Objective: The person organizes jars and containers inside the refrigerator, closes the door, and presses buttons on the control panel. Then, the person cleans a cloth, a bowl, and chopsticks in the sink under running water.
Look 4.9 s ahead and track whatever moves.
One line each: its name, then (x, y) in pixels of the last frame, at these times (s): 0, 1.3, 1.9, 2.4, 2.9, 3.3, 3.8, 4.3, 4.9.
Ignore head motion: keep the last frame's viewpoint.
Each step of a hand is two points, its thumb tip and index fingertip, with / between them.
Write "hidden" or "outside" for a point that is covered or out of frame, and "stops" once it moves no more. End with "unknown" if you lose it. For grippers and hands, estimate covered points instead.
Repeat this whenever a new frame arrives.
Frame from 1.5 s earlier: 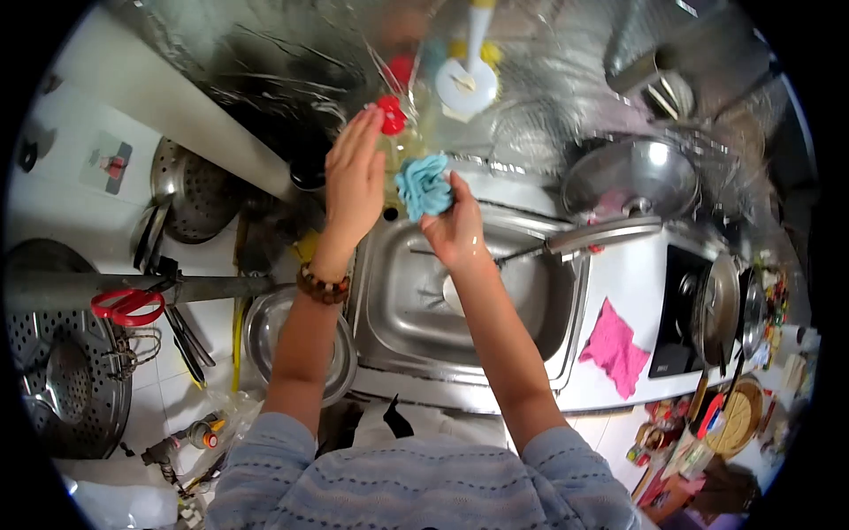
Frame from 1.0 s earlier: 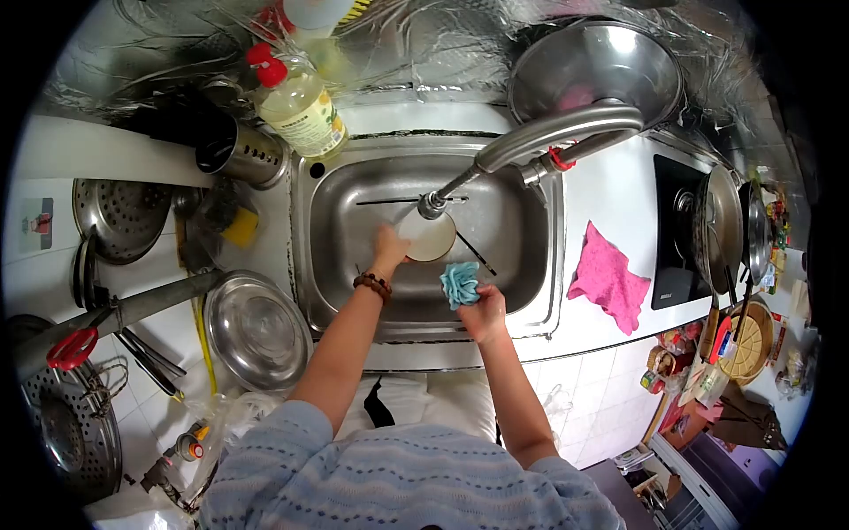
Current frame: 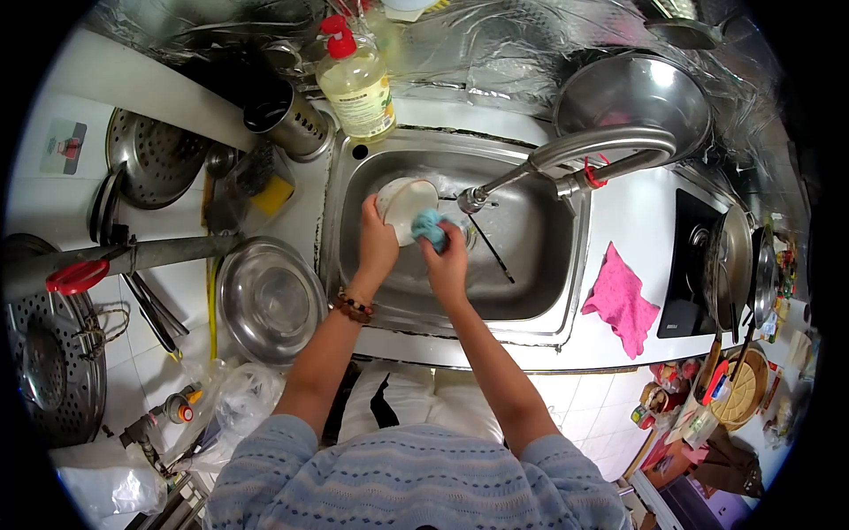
blue cleaning cloth: (428, 229) (403, 210) (414, 235) (435, 226) (428, 234) (437, 232) (470, 261) (496, 265) (496, 265)
small white bowl: (406, 209) (401, 241) (407, 221) (415, 219) (421, 218) (433, 259) (455, 217) (456, 216) (443, 235)
left hand: (387, 217)/(376, 188) (380, 245)/(375, 218) (380, 224)/(383, 196) (391, 222)/(398, 189) (395, 231)/(387, 199) (422, 235)/(425, 228) (435, 216)/(435, 196) (446, 207)/(444, 211) (440, 219)/(434, 226)
right hand: (423, 237)/(437, 223) (409, 210)/(422, 187) (408, 217)/(408, 216) (423, 214)/(428, 209) (422, 222)/(423, 216) (438, 234)/(440, 226) (475, 253)/(471, 237) (491, 238)/(508, 234) (461, 233)/(454, 224)

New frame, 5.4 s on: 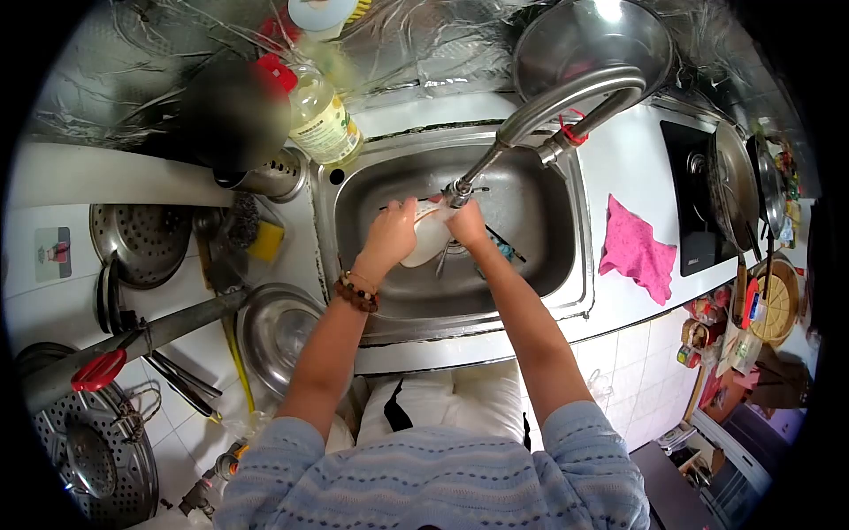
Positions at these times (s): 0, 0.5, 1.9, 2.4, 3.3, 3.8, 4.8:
small white bowl: (424, 235) (439, 210) (435, 229) (431, 211) (440, 226) (471, 212) (436, 227)
left hand: (408, 219)/(413, 195) (415, 223)/(411, 197) (417, 214)/(427, 199) (458, 236)/(450, 231) (419, 261)/(423, 245) (466, 241)/(470, 238) (406, 226)/(410, 200)
right hand: (439, 208)/(434, 194) (442, 222)/(440, 220) (455, 234)/(444, 222) (464, 204)/(460, 199) (460, 207)/(458, 200) (461, 209)/(487, 183) (443, 220)/(440, 221)

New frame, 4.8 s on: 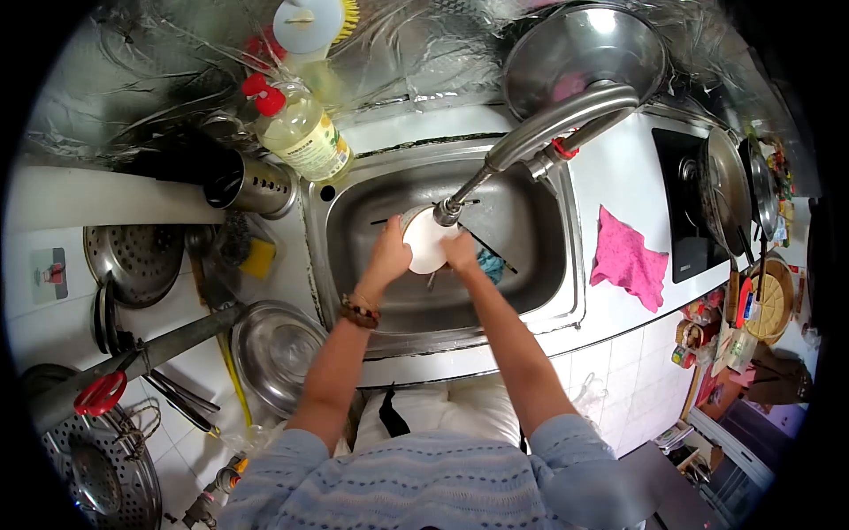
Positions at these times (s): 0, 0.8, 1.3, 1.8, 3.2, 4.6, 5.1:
small white bowl: (428, 240) (426, 225) (423, 220) (422, 231) (439, 238) (447, 232) (442, 241)
left hand: (399, 240)/(403, 213) (406, 236)/(400, 202) (400, 234)/(396, 199) (397, 238)/(394, 203) (434, 272)/(443, 256) (423, 251)/(422, 232) (432, 237)/(432, 234)
right hand: (436, 233)/(433, 233) (428, 231)/(427, 233) (425, 224)/(424, 232) (435, 225)/(437, 224) (461, 217)/(457, 207) (469, 224)/(466, 212) (469, 227)/(472, 212)

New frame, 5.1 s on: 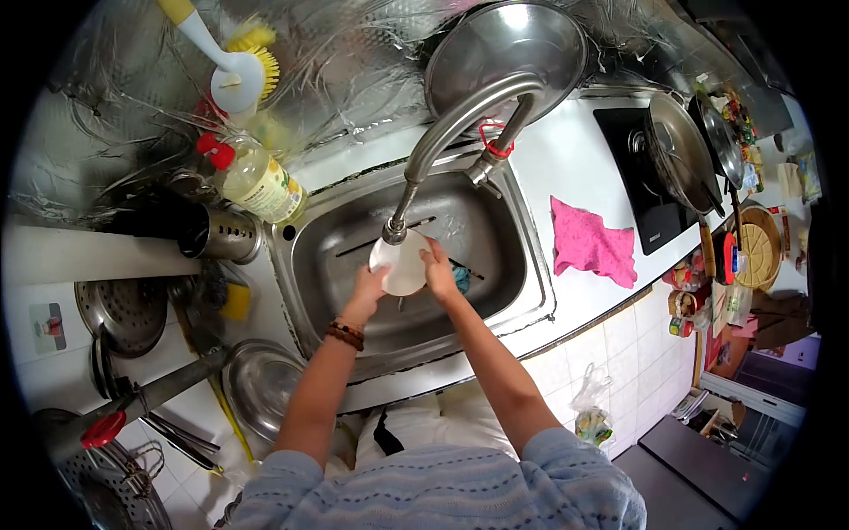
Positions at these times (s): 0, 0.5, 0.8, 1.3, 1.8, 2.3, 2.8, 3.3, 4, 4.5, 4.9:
blue cleaning cloth: (460, 278) (460, 278) (460, 278) (460, 278) (460, 278) (460, 278) (460, 278) (460, 278) (460, 278) (426, 276) (408, 251)
small white bowl: (401, 262) (388, 253) (396, 262) (402, 253) (404, 259) (401, 252) (427, 247) (592, 203) (606, 182) stops
small metal spoon: (401, 303) (401, 303) (401, 303) (401, 303) (401, 303) (401, 303) (401, 303) (402, 279) (391, 268) (382, 275) (394, 268)
left hand: (390, 261)/(391, 257) (370, 261)/(366, 244) (378, 270)/(373, 236) (395, 278)/(384, 231) (395, 269)/(384, 239) (371, 253)/(385, 250) (387, 271)/(388, 270) (407, 278)/(405, 290) (391, 270)/(392, 274) (384, 273)/(389, 281) (398, 276)/(402, 282)
right hand: (423, 244)/(425, 230) (401, 252)/(405, 250) (403, 254)/(402, 250) (402, 226)/(392, 216) (417, 245)/(412, 233) (421, 255)/(419, 233) (431, 279)/(444, 234) (593, 227)/(614, 214) (601, 209)/(598, 219) (440, 271)/(439, 261) (401, 243)/(398, 239)

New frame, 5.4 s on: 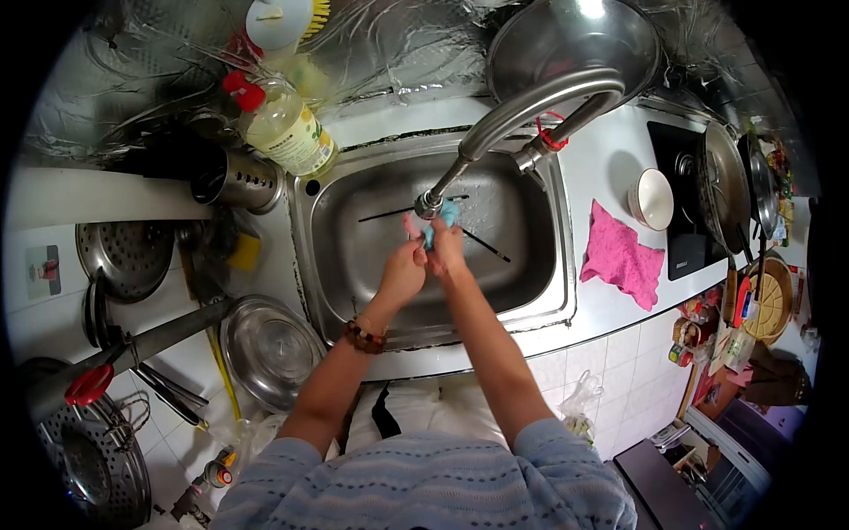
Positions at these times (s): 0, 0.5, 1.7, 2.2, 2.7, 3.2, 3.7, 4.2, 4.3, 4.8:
blue cleaning cloth: (442, 220) (512, 212) (501, 219) stops
pair of black chopsticks: (480, 241) (480, 241) (480, 241) (480, 241) (480, 241) (391, 210) (355, 258) (376, 296) (383, 317) (393, 316)
small metal spoon: (422, 238) (409, 235) (410, 223) (389, 215) (139, 193) hidden hidden hidden hidden hidden
left hand: (419, 247)/(421, 253) (405, 238)/(402, 252) (412, 221)/(420, 232) (390, 212)/(391, 208) (149, 174)/(142, 173) (212, 166)/(191, 166) (412, 212)/(426, 227) (412, 190)/(424, 197) (409, 187)/(420, 192) (415, 193)/(430, 195)
right hand: (432, 210)/(426, 209) (494, 204)/(501, 209) (420, 212)/(412, 217) (424, 209)/(414, 201) (435, 227)/(432, 191) (443, 222)/(445, 220) (425, 224)/(421, 243) (441, 258)/(436, 274) (442, 269)/(438, 285) (438, 254)/(432, 262)

